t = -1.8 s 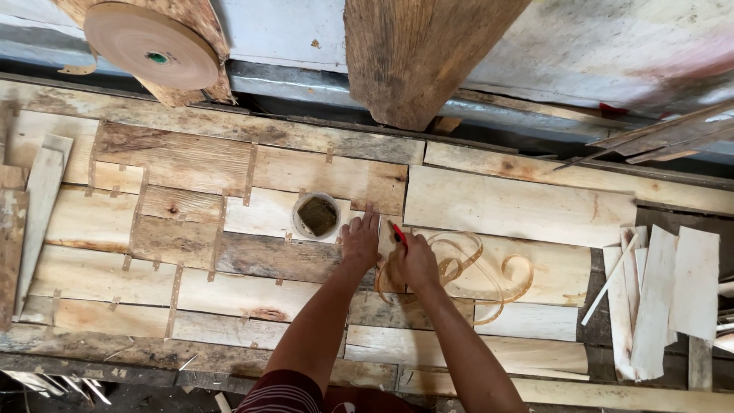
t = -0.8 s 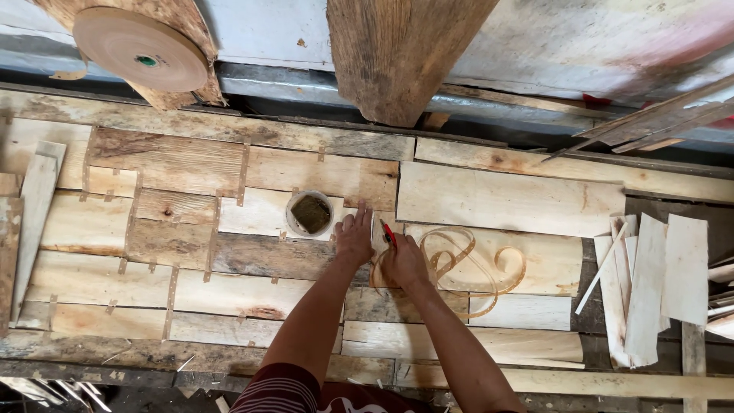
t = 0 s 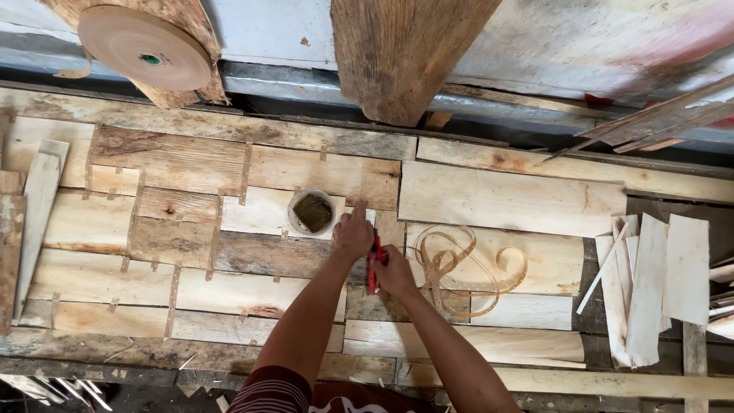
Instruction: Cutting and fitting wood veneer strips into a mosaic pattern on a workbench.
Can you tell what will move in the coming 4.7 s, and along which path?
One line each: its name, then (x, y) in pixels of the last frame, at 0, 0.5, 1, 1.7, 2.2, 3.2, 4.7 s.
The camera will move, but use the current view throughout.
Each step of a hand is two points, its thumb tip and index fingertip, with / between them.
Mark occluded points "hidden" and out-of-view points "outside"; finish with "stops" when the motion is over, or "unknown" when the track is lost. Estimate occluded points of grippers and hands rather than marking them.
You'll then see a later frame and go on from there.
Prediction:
red utility knife: (375, 264) (355, 282) (351, 254) stops
left hand: (369, 225)/(363, 201) (364, 226)/(361, 200) (361, 227)/(360, 197) (371, 218)/(364, 202) (397, 189)/(391, 191) (398, 188)/(393, 194) (391, 210)/(387, 214)
right hand: (373, 260)/(378, 254) (359, 260)/(362, 259) (411, 212)/(413, 195) (411, 211)/(414, 194) (415, 208)/(415, 192) (414, 206)/(416, 194) (409, 218)/(410, 208)

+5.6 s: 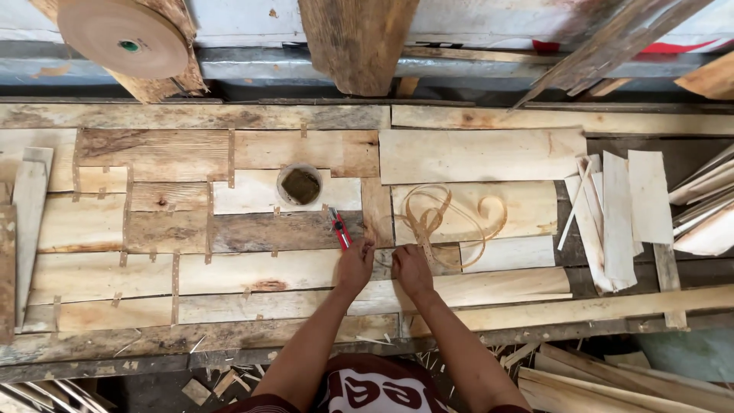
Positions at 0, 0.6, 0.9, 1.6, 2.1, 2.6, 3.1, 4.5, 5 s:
long curled brown paper tape: (445, 220) (445, 220) (444, 224) (428, 223) (407, 224) (354, 229) (336, 246) (309, 245) (303, 237)
left hand: (373, 247)/(371, 244) (373, 254)/(367, 251) (369, 249)/(373, 248) (358, 246)/(354, 246) (352, 240)/(330, 226) (345, 257)/(337, 236) (303, 257)/(305, 245) (324, 254)/(318, 229) (315, 261)/(309, 254)
right hand: (396, 259)/(394, 255) (390, 268)/(388, 261) (382, 265)/(380, 261) (460, 240)/(471, 231) (424, 235)/(428, 222) (351, 254)/(344, 235) (349, 253)/(352, 248) (364, 267)/(359, 251) (378, 263)/(379, 254)

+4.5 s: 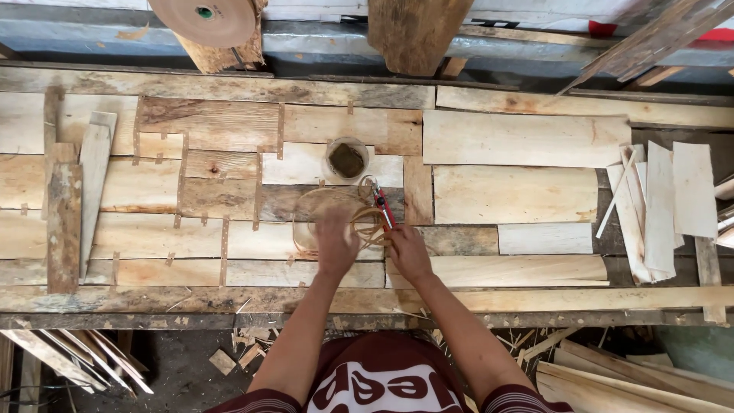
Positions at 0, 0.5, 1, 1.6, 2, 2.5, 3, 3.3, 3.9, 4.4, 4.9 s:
long curled brown paper tape: (339, 223) (332, 216) (324, 228) (319, 242) (321, 243) (320, 243) (321, 241) (319, 242) (320, 249) stops
short piece of brown paper tape: hidden hidden hidden hidden hidden hidden hidden (388, 231) (404, 223) (427, 233) (444, 233)
left hand: (354, 232)/(351, 207) (343, 240)/(337, 233) (386, 245)/(385, 234) (372, 243)/(372, 243) (373, 244)/(372, 243) (371, 243)/(372, 242) (367, 241)/(370, 239) (345, 237)/(343, 219) (390, 247)/(390, 228) (411, 239)/(412, 233) (440, 197)/(438, 187)
right hand: (391, 248)/(388, 231) (404, 245)/(405, 237) (387, 245)/(385, 242) (380, 242)/(382, 237) (378, 242)/(381, 241) (377, 241)/(379, 238) (376, 237)/(373, 238) (386, 232)/(383, 223) (399, 225)/(398, 223) (434, 225)/(432, 223) (468, 194)/(468, 186)

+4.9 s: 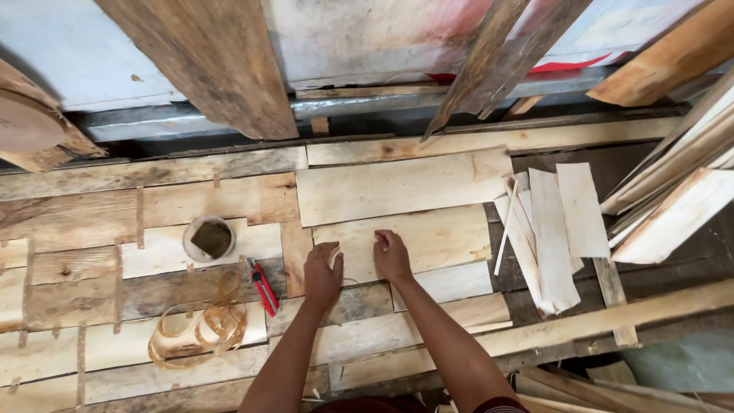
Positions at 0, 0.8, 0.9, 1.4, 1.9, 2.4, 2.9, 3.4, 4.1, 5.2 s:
long narrow pale veneer strip: (493, 141) (493, 141) (493, 141) (493, 141) (500, 137) (496, 160) (483, 193) (443, 240) (399, 302) (288, 336)
left hand: (341, 255)/(337, 244) (331, 180)/(319, 169) (332, 177)/(318, 167) (325, 168)/(309, 161) (316, 161)/(311, 156) (305, 197)/(303, 187) (344, 238)/(333, 229) (350, 275)/(333, 284) (333, 370)/(327, 360) (303, 361)/(317, 353)
right hand: (377, 241)/(377, 232) (368, 192)/(368, 179) (369, 188)/(369, 176) (374, 185)/(374, 175) (377, 185)/(374, 178) (416, 180)/(416, 185) (401, 230)/(403, 232) (404, 262)/(401, 266) (373, 334)/(369, 328) (340, 396)/(335, 354)

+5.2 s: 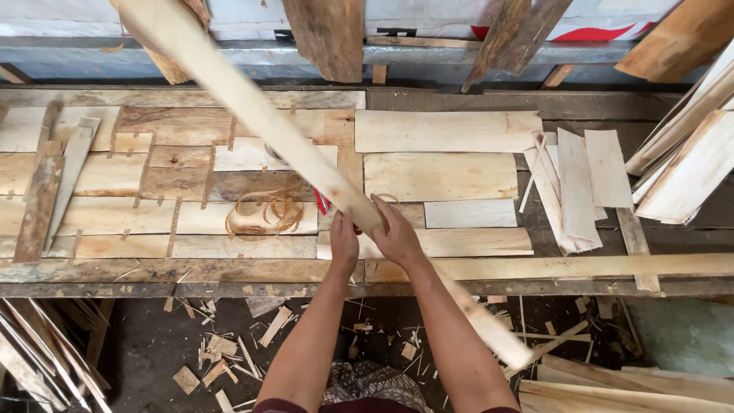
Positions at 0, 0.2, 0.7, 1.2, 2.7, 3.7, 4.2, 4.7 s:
long narrow pale veneer strip: (338, 189) (334, 195) (287, 196) (311, 166) (409, 124) (468, 116) (495, 114) (508, 110)
left hand: (347, 209)/(358, 210) (346, 211)/(353, 224) (363, 214)/(348, 203) (354, 175)/(342, 145) (404, 132)/(398, 108) (408, 126)/(402, 102) (412, 128)/(406, 106) (399, 126)/(393, 104)
right hand: (374, 225)/(375, 193) (367, 244)/(372, 199) (381, 217)/(371, 185) (386, 170)/(375, 142) (419, 130)/(418, 103) (431, 123)/(428, 100) (429, 124)/(429, 100) (434, 123)/(434, 101)

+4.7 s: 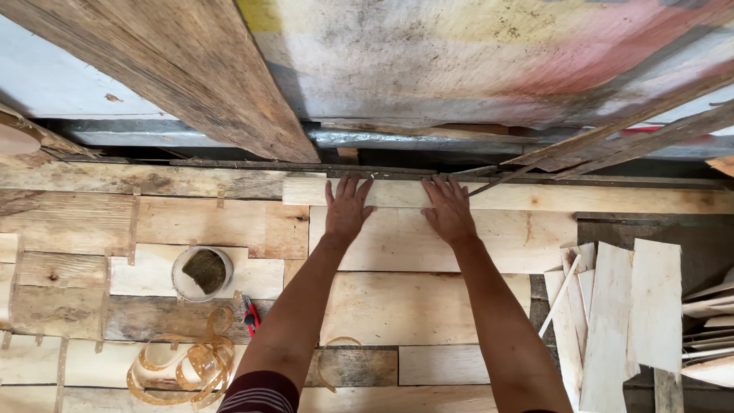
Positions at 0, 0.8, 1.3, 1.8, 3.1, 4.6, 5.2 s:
left hand: (375, 208)/(369, 178) (373, 207)/(367, 183) (361, 208)/(352, 184) (353, 209)/(340, 186) (329, 202)/(327, 187) (320, 200)/(327, 188) (328, 198)/(328, 188)
right hand: (423, 210)/(425, 179) (425, 202)/(421, 179) (433, 203)/(427, 179) (435, 201)/(429, 177) (437, 202)/(429, 179) (427, 200)/(422, 180) (428, 200)/(422, 180)

